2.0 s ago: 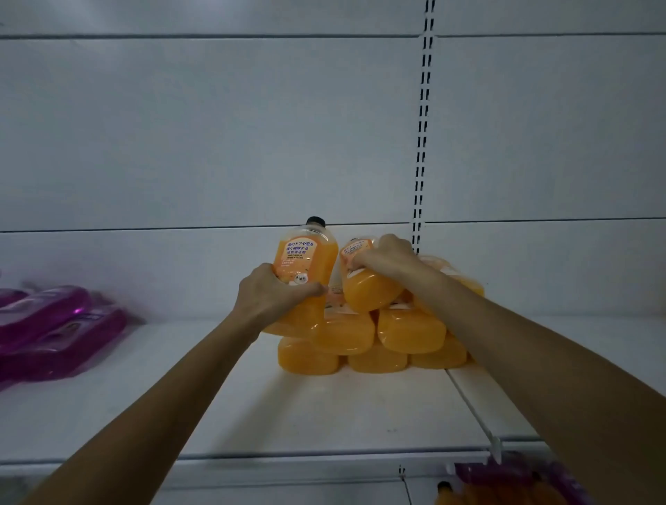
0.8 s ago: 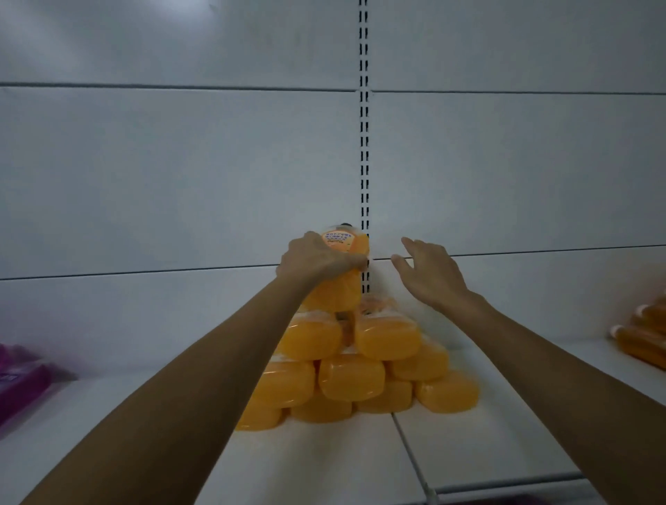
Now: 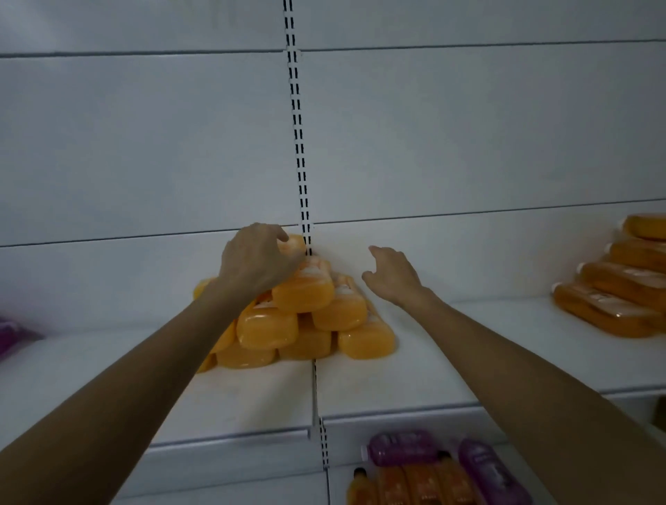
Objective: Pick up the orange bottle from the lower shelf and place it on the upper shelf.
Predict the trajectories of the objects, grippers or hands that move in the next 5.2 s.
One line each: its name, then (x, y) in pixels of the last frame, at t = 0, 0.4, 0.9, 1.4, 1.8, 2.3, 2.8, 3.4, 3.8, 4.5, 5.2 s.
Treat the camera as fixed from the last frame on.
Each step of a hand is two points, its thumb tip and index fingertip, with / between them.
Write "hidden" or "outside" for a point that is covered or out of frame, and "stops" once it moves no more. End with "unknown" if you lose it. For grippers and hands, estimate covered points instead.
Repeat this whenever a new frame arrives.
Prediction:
wide orange bottle: (289, 248) (277, 266) stops
purple cleaner bottle: (401, 448) (401, 448) (401, 448) (401, 448) (402, 448) outside hidden outside outside outside outside
purple cleaner bottle: (491, 474) (491, 474) (491, 474) (491, 474) (486, 486) (455, 491) outside outside outside outside outside
left hand: (299, 244)/(282, 231) (313, 330)/(305, 307) outside (423, 473)/(424, 488) (405, 431)/(410, 456) outside unknown
right hand: (367, 274)/(373, 251) (412, 336)/(415, 319) outside (512, 491)/(524, 482) (474, 487)/(493, 483) outside/(460, 481) outside outside outside outside outside

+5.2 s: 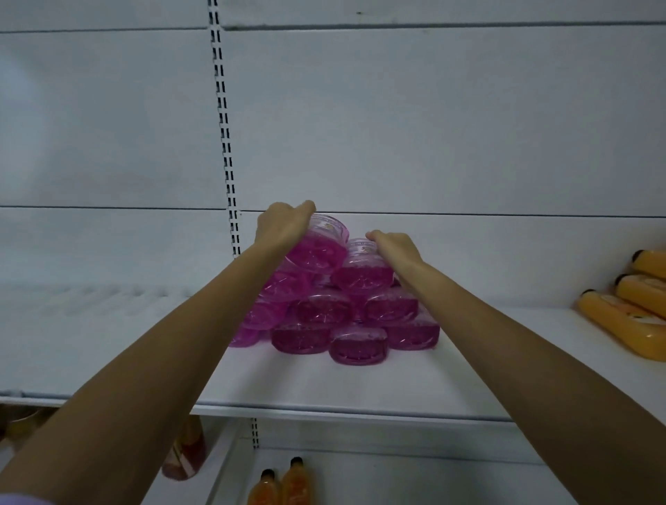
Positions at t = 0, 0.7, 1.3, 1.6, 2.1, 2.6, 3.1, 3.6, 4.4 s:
left hand: (311, 202)/(305, 225) (445, 240)/(434, 211) outside outside outside outside outside outside outside
right hand: (367, 234)/(370, 251) (493, 253)/(511, 225) outside outside outside outside outside outside outside

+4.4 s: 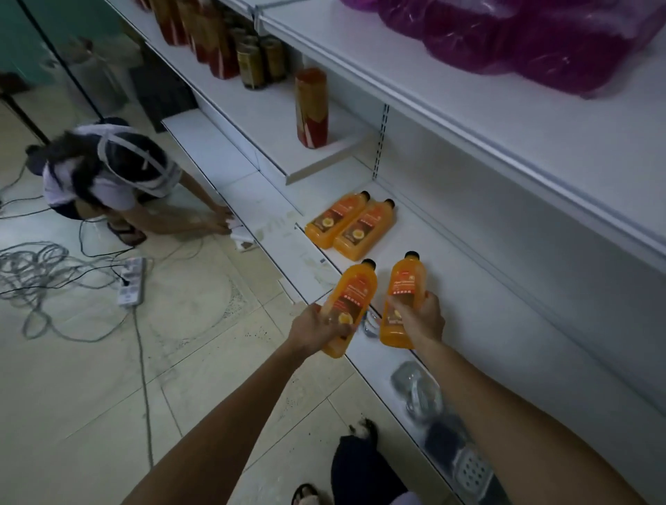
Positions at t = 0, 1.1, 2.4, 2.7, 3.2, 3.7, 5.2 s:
slim orange juice bottle: (348, 308) (379, 232) hidden hidden hidden hidden (431, 363)
slim orange juice bottle: (403, 300) (411, 267) stops
slim orange juice bottle: outside outside outside outside outside outside (407, 471)
slim orange juice bottle: outside outside outside outside outside outside (495, 455)
left hand: (358, 325)/(330, 314) (378, 258)/(361, 250) outside outside outside outside outside/(377, 473)
right hand: (390, 295)/(418, 291) (407, 260)/(423, 266) unknown

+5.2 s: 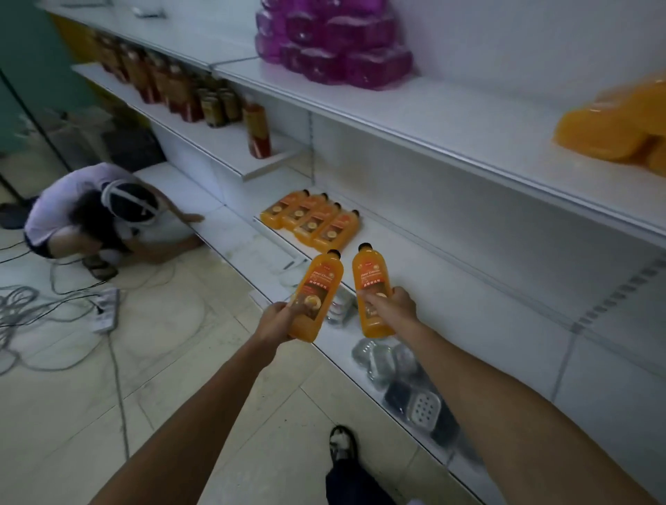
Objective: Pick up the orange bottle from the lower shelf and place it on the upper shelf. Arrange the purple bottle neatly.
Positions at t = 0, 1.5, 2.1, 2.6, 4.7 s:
slim orange juice bottle: (316, 295) (301, 214) (309, 214) stops
slim orange juice bottle: (373, 289) (329, 229) (334, 226) stops
left hand: (316, 303)/(302, 307) (280, 197)/(272, 194) (270, 159)/(277, 158) (209, 53)/(223, 44) (285, 2)/(299, 37)
right hand: (357, 290)/(380, 294) (308, 204)/(331, 210) (309, 165)/(335, 155) (266, 72)/(285, 66) outside/(381, 4)

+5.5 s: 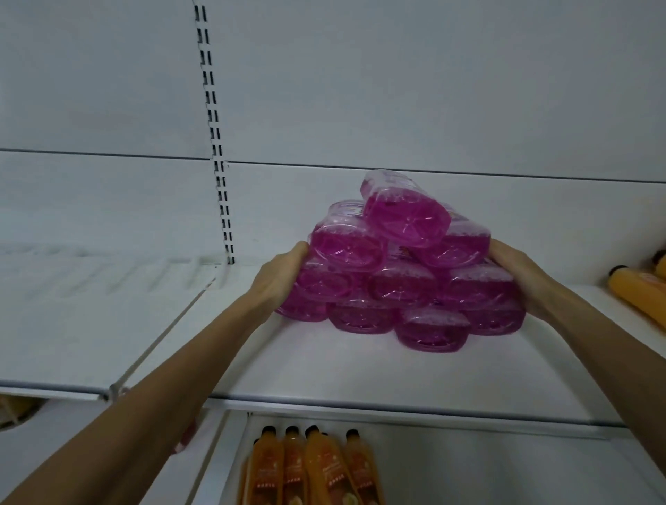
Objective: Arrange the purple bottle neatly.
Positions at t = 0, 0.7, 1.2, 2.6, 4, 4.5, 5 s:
purple cleaner bottle: (404, 209) (476, 227) (489, 215) (266, 224) (251, 221) stops
purple cleaner bottle: (456, 238) (527, 242) (519, 235) stops
purple cleaner bottle: (348, 237) (414, 241) hidden (421, 239) (421, 239) (421, 241) (311, 211)
purple cleaner bottle: (323, 278) (386, 282) (365, 263) stops
stack of purple bottles: (411, 303) (471, 308) (458, 305) stops
left hand: (303, 241)/(322, 265) (355, 230)/(356, 241) (530, 235)/(450, 186) (254, 288)/(245, 275) (427, 254)/(390, 189) (436, 252)/(408, 199) (313, 271)/(292, 188)
right hand: (470, 236)/(454, 243) (558, 230)/(540, 242) (525, 176)/(514, 194) (258, 224)/(264, 159) (410, 174)/(424, 185) (399, 200)/(413, 225) (300, 177)/(313, 167)

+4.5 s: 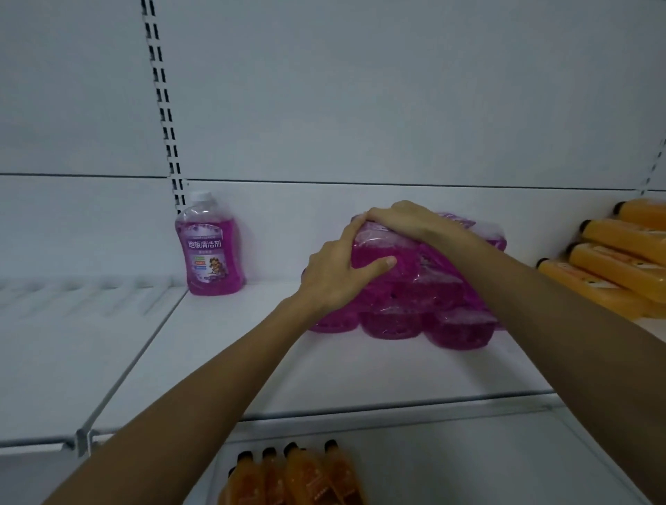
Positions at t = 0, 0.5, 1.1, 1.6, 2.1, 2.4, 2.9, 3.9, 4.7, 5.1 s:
purple cleaner bottle: (385, 248) (283, 226) (199, 264) (196, 255) stops
purple cleaner bottle: (338, 272) (338, 272) (338, 272) (338, 272) (338, 272) (338, 272) (357, 275) (255, 263) (260, 248) (263, 246)
left hand: (402, 257)/(371, 210) (292, 283)/(264, 205) (222, 339)/(218, 320) (219, 339)/(218, 321) (243, 331)/(242, 315) (337, 310)/(315, 274) (368, 294)/(348, 269) (269, 299)/(229, 242) (261, 336)/(251, 321) (275, 324)/(268, 297)
right hand: (362, 211)/(375, 233) (270, 193)/(281, 183) (180, 270)/(188, 200) (196, 258)/(188, 192) (236, 241)/(247, 203) (320, 245)/(350, 232) (321, 246)/(342, 233) (249, 272)/(243, 193) (256, 252)/(256, 186) (299, 244)/(328, 223)

